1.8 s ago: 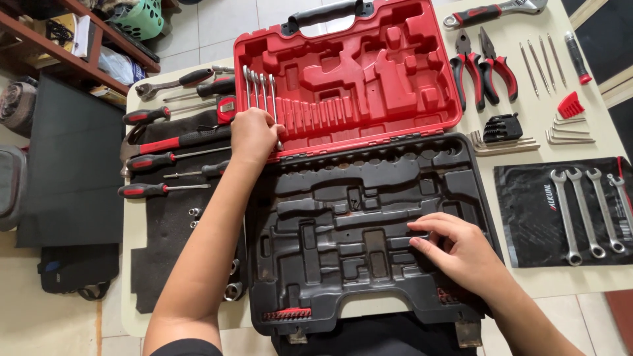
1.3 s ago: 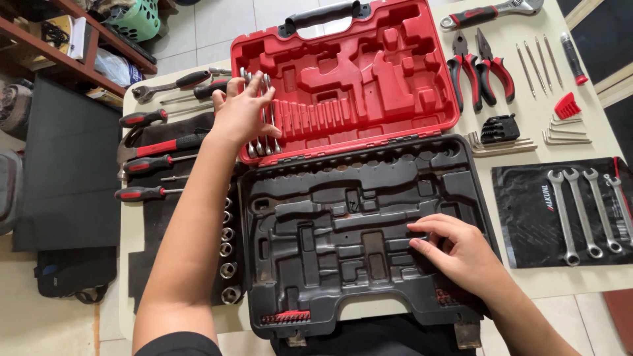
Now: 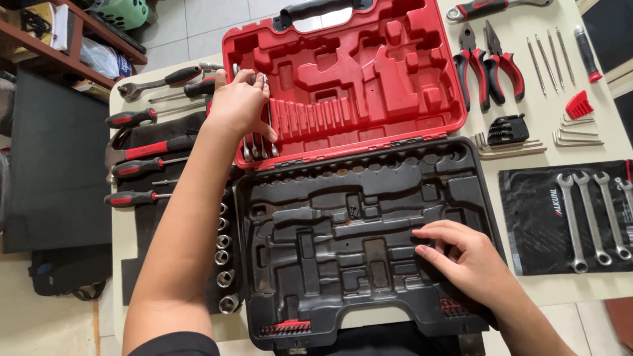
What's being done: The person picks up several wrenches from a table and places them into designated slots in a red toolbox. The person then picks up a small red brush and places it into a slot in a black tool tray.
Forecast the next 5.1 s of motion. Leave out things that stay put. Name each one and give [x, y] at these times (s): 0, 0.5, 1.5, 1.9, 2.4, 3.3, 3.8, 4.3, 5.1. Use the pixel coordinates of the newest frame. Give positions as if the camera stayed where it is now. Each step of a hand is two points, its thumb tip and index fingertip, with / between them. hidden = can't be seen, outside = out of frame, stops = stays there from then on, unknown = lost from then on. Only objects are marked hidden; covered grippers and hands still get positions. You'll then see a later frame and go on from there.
left hand: [276, 146]/[264, 90] [277, 150]/[264, 90] [281, 148]/[264, 84] [281, 148]/[263, 88] [284, 141]/[265, 107] [325, 214]/[302, 166] stops
right hand: [419, 251]/[411, 239] [419, 251]/[411, 238] [421, 243]/[416, 231] [421, 242]/[415, 230] [419, 242]/[415, 229] [453, 227]/[462, 207] [544, 206]/[559, 188] [558, 216]/[572, 203] [567, 217]/[574, 204]

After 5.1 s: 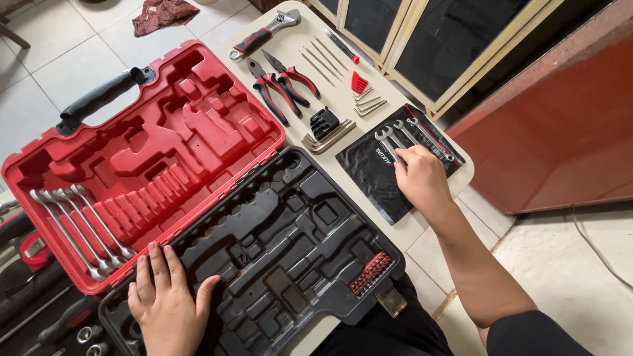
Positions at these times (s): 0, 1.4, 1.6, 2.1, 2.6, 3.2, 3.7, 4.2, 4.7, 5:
silver combination wrench: [399, 161] [343, 181] [334, 188] [297, 225] [285, 255] [264, 270] [228, 283] [158, 282] [73, 253] [88, 227]
left hand: [216, 280]/[166, 250] [215, 279]/[166, 249] [215, 279]/[167, 250] [217, 279]/[170, 251] [252, 301]/[238, 283] [271, 306]/[268, 306] [244, 304]/[245, 304] [183, 291]/[187, 304] [101, 259]/[107, 275] [107, 235]/[110, 247]
right hand: [397, 164]/[396, 151] [347, 185]/[340, 168] [337, 191]/[325, 178] [298, 228]/[285, 215] [285, 259]/[277, 247] [273, 271]/[265, 259] [288, 271]/[270, 244] [317, 253]/[302, 238] [320, 250]/[307, 236] [321, 249]/[308, 236]

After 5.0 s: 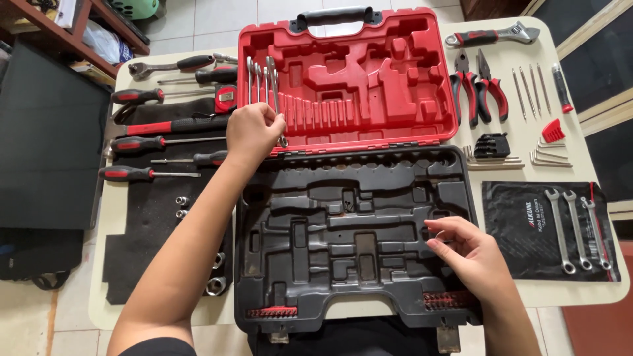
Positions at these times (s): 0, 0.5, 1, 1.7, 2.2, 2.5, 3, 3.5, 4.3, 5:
left hand: [280, 117]/[274, 127] [284, 116]/[276, 126] [285, 118]/[275, 125] [290, 128]/[273, 102] [288, 139]/[284, 98] [288, 139]/[284, 99] [289, 138]/[283, 93] [289, 138]/[285, 96] [289, 133]/[278, 98] [337, 211]/[329, 159]

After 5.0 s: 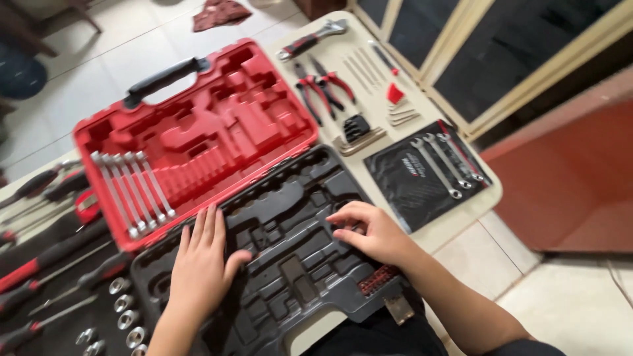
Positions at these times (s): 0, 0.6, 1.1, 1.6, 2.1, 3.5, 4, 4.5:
silver combination wrench: [436, 167] [436, 167] [436, 167] [436, 167] [435, 166] [435, 165] [429, 157] [395, 163]
left hand: [249, 255]/[218, 212] [255, 268]/[221, 225] stops
right hand: [335, 233]/[327, 224] [328, 241]/[327, 209] [357, 198]/[371, 151] [391, 170]/[409, 140] [416, 165]/[418, 150] [432, 158]/[426, 144] [423, 151]/[425, 133] [393, 153]/[391, 132]

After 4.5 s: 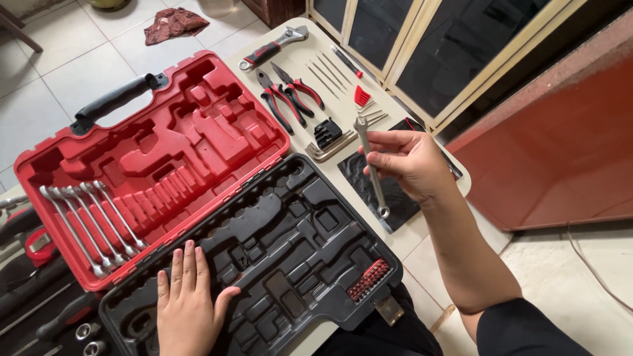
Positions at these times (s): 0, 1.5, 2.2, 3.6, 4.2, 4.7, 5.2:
silver combination wrench: [372, 167] [254, 274] [241, 272] [85, 230] [119, 210] [119, 213] [128, 211]
left hand: [238, 290]/[198, 250] [237, 308]/[223, 293] [253, 296]/[252, 316] [115, 238]/[129, 253] [132, 233]/[139, 243] [132, 231]/[137, 243] [150, 222]/[141, 236]
right hand: [369, 158]/[365, 137] [251, 252]/[257, 232] [247, 263]/[261, 246] [324, 250]/[327, 245] stops

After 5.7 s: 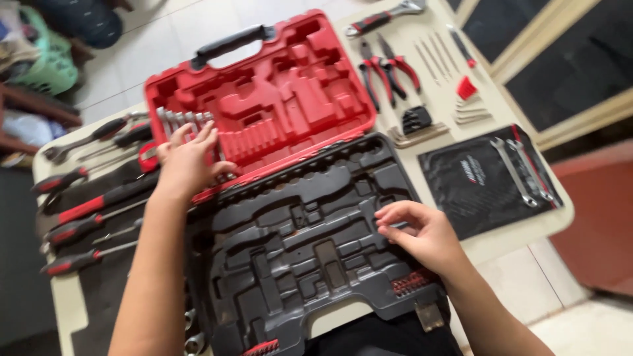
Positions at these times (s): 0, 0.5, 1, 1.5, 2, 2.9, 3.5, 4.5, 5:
left hand: [235, 168]/[215, 132] [232, 172]/[216, 135] [234, 170]/[217, 134] [233, 166]/[217, 133] [254, 191]/[230, 158] [294, 266]/[267, 221] [293, 266]/[266, 220] [297, 263]/[267, 218] [291, 259]/[268, 218]
right hand: [380, 230]/[384, 222] [380, 229]/[384, 222] [380, 228]/[383, 221] [379, 226]/[383, 219] [380, 224]/[384, 219] [376, 226]/[376, 220] [449, 101]/[456, 87] [451, 90]/[459, 79] [458, 87]/[460, 74]

